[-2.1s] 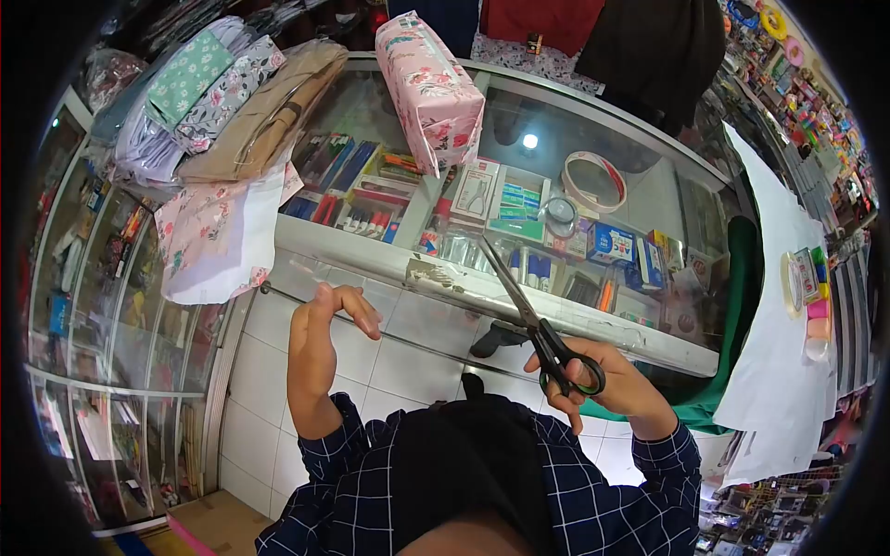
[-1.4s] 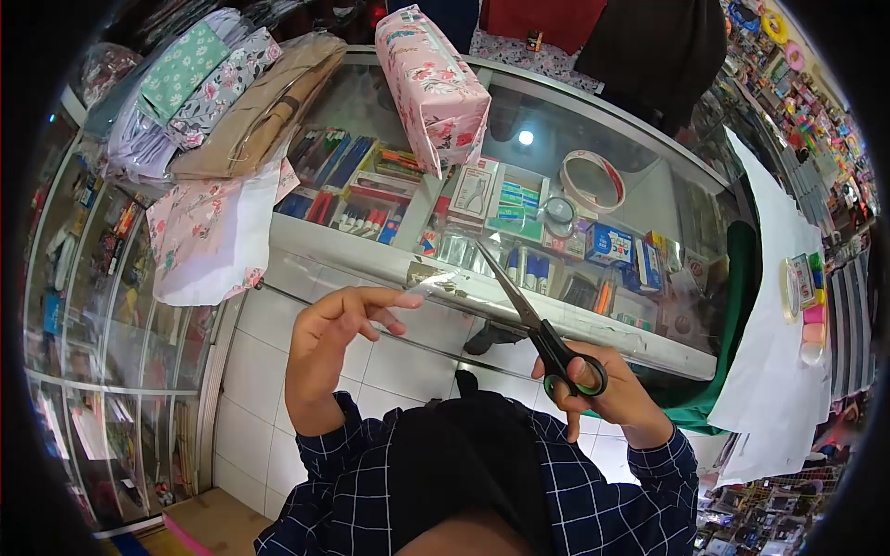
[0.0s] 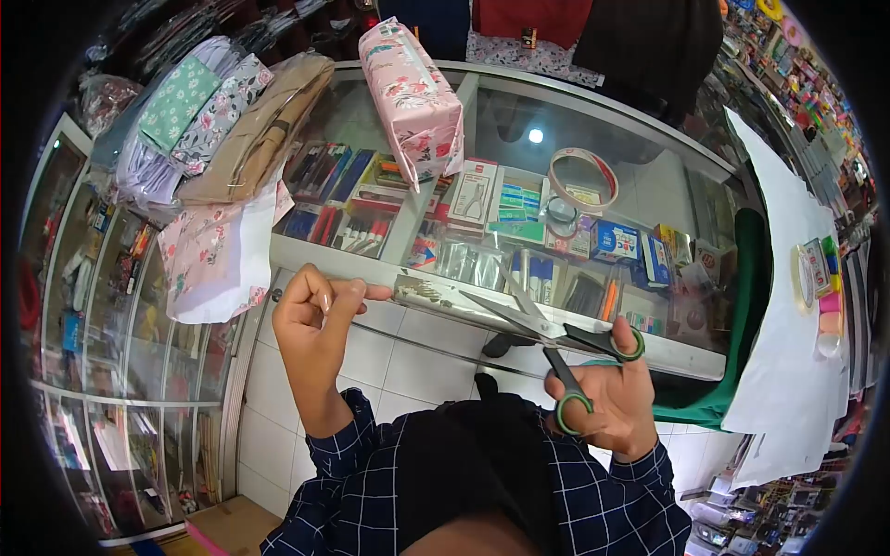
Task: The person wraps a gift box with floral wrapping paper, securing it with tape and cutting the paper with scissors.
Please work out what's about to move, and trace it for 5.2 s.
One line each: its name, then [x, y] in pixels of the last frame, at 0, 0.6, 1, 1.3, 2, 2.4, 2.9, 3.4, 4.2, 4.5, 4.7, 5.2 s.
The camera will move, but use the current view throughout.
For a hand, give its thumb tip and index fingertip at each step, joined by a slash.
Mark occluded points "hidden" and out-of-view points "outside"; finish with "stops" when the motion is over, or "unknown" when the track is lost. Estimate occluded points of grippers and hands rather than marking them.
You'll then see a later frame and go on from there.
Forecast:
black scissors with green-lined handles: [548, 338] [683, 276] [666, 257] stops
box wrapped in pink floral paper: [412, 100] [412, 100] [412, 100] [412, 100] [412, 100] [412, 100] [412, 100] [412, 100] [417, 81] [421, 78] [420, 77] [430, 84]
strip of clear tape: [346, 288] [346, 288] [352, 278] [265, 311] [316, 384] [359, 339] [415, 220] [444, 228] [450, 226] [462, 212] [463, 212] [462, 230]
left hand: [350, 280]/[329, 309] [368, 278]/[326, 293] [377, 272]/[327, 281] [285, 306]/[240, 311] [298, 378]/[244, 376] [315, 381]/[286, 383] [354, 218]/[338, 213] [383, 186]/[364, 178] [417, 157]/[396, 142] [420, 148]/[392, 136] [422, 148]/[392, 135] [419, 141]/[362, 143]
right hand: [616, 316]/[547, 385] [695, 318]/[705, 283] [519, 289]/[496, 259] [498, 279]/[468, 249] [407, 380]/[366, 368] [438, 325]/[429, 320] [477, 232]/[451, 162] [481, 260]/[487, 226] [472, 250]/[479, 223] [484, 232]/[494, 210] [486, 226]/[496, 207] [479, 232]/[490, 210]

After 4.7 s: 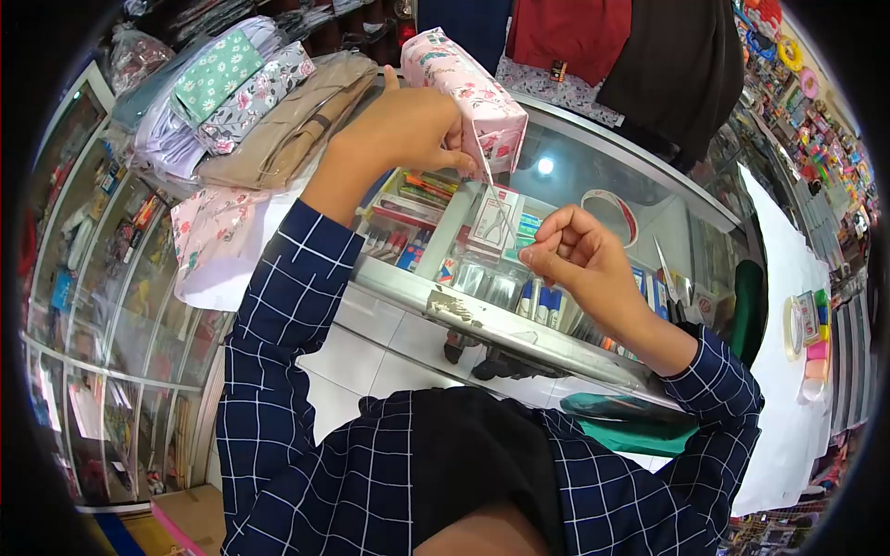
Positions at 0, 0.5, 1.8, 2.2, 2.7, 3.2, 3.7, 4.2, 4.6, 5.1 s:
box wrapped in pink floral paper: [473, 100] [479, 108] [478, 114] [480, 109] [473, 108] [468, 109] [468, 110] [467, 109] [461, 106] [455, 109]
strip of clear tape: [506, 239] [504, 256] [591, 210] [566, 156] [533, 141] [531, 132] [540, 134] [534, 131] [510, 125] [476, 119]
left hand: [467, 170]/[439, 152] [463, 162]/[405, 154] [550, 137]/[547, 132] [533, 143]/[534, 139] [504, 140]/[508, 130] [510, 137]/[496, 127] [511, 136]/[501, 128] [510, 136]/[497, 126] [493, 130]/[480, 127] [477, 110]/[453, 121]
right hand: [527, 255]/[537, 239] [520, 260]/[532, 241] [606, 216]/[618, 202] [582, 161]/[578, 156] [553, 136]/[551, 136] [549, 128]/[549, 127] [561, 133]/[566, 134] [556, 126]/[557, 127] [520, 115]/[519, 115] [480, 142]/[490, 113]

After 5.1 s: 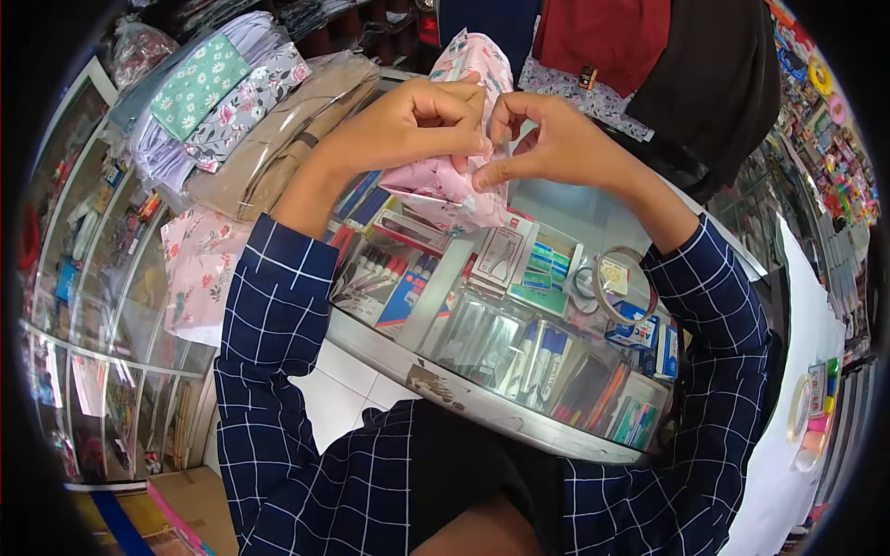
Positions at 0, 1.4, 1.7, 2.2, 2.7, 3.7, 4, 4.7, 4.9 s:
box wrapped in pink floral paper: [458, 142] [455, 133] [467, 128] [484, 145] [481, 137] [441, 37] [403, 50] [427, 66] [396, 29]
left hand: [480, 154]/[450, 165] [434, 124]/[427, 150] [429, 56]/[457, 78] [479, 214]/[499, 138] [448, 197]/[452, 100] [461, 127]/[362, 38] [450, 121]/[364, 40] [415, 36]/[414, 52] [481, 81]/[377, 34]
right hand: [484, 187]/[501, 147] [455, 121]/[480, 100] [512, 77]/[503, 103] [500, 220]/[500, 132] [511, 208]/[494, 140] [450, 97]/[467, 2] [397, 60]/outside [413, 20]/outside [408, 44]/outside

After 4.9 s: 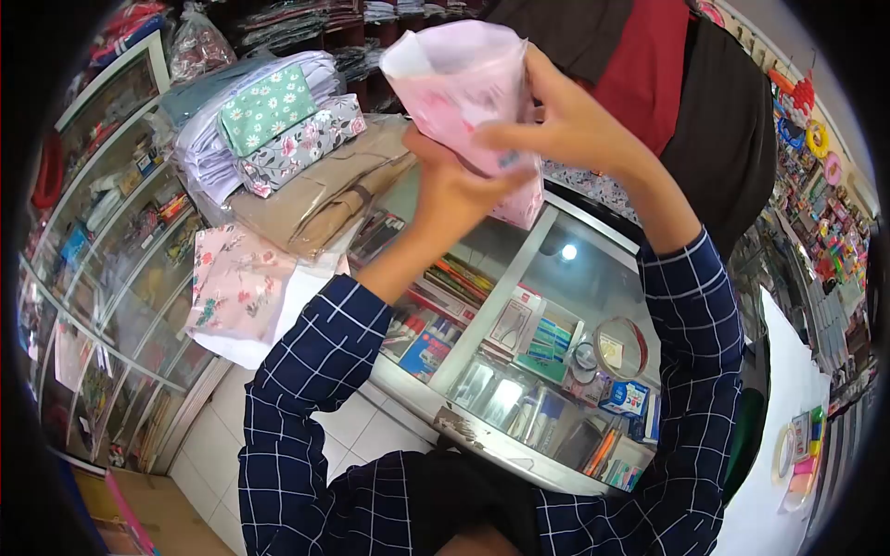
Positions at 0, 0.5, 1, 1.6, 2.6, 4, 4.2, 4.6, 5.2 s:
box wrapped in pink floral paper: [473, 118] [490, 247] [495, 253] [490, 242] [492, 254] [492, 255] [494, 254] [493, 241] [482, 243]
left hand: [527, 174]/[449, 114] [475, 270]/[442, 162] [414, 314]/[482, 259] [484, 283]/[492, 229] [508, 268]/[524, 233] [532, 250]/[536, 250] [525, 250]/[549, 228] [501, 268]/[476, 176] [457, 250]/[445, 243]
right hand: [488, 138]/[475, 44] [524, 245]/[462, 140] [533, 268]/[510, 262] [508, 287]/[492, 243] [517, 275]/[524, 250] [543, 332]/[559, 334] [556, 279]/[566, 259] [499, 261]/[474, 218] [469, 262]/[472, 216]

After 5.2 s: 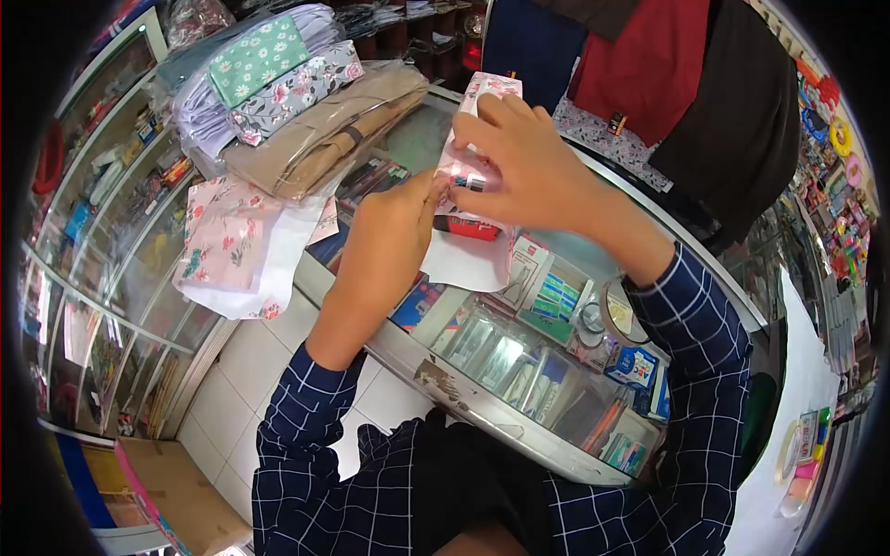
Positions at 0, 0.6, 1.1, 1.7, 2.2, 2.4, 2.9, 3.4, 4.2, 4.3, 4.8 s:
left hand: [445, 184]/[435, 178] [418, 256]/[400, 258] [434, 206]/[429, 190] [437, 176]/[429, 175] [421, 219]/[403, 222] [420, 231]/[403, 235] [408, 187]/[389, 198] [432, 202]/[415, 204] [471, 192]/[478, 127] [472, 196]/[492, 140] [520, 188]/[528, 180]
right hand: [459, 198]/[464, 149] [447, 190]/[445, 154] [446, 203]/[439, 158] [444, 191]/[438, 142] [441, 190]/[436, 140] [438, 194]/[438, 153] [441, 188]/[430, 130] [443, 179]/[426, 126] [479, 206]/[483, 86] [498, 205]/[521, 116] [525, 214]/[541, 226]

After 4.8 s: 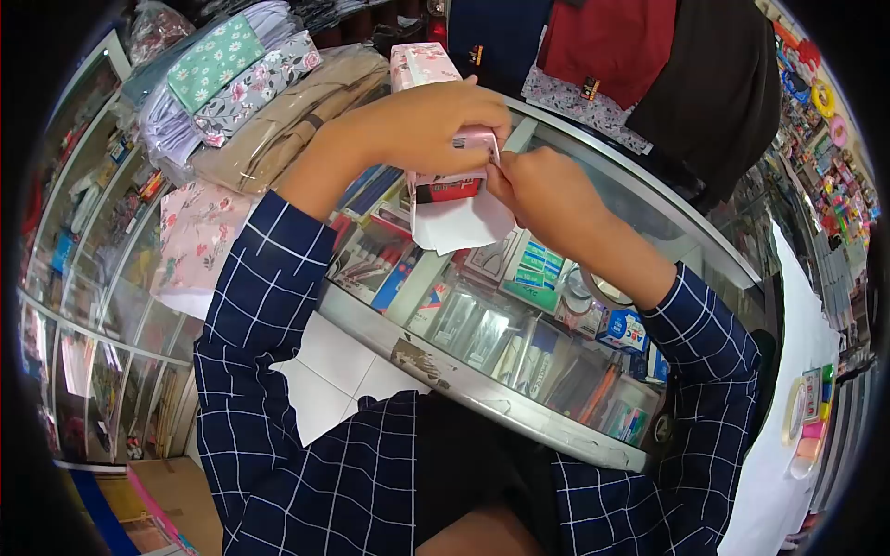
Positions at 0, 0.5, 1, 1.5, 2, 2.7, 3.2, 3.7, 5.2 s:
box wrapped in pink floral paper: [448, 147] [445, 147] [440, 148] [437, 148] [415, 144] [414, 136] [420, 133] stops
left hand: [482, 152]/[489, 144] [473, 150]/[490, 145] [477, 146]/[483, 137] [480, 140]/[479, 135] [408, 150]/[415, 133] [390, 216]/[417, 144] [410, 159]/[413, 110] [402, 162]/[370, 111] [382, 216]/[364, 158]
right hand: [491, 179]/[510, 190] [498, 191]/[516, 199] [489, 182]/[507, 177] [500, 219]/[522, 226] [486, 202]/[495, 176] [446, 184]/[428, 146] [440, 173]/[415, 115] [411, 149]/[397, 116] [413, 162]/[390, 130]

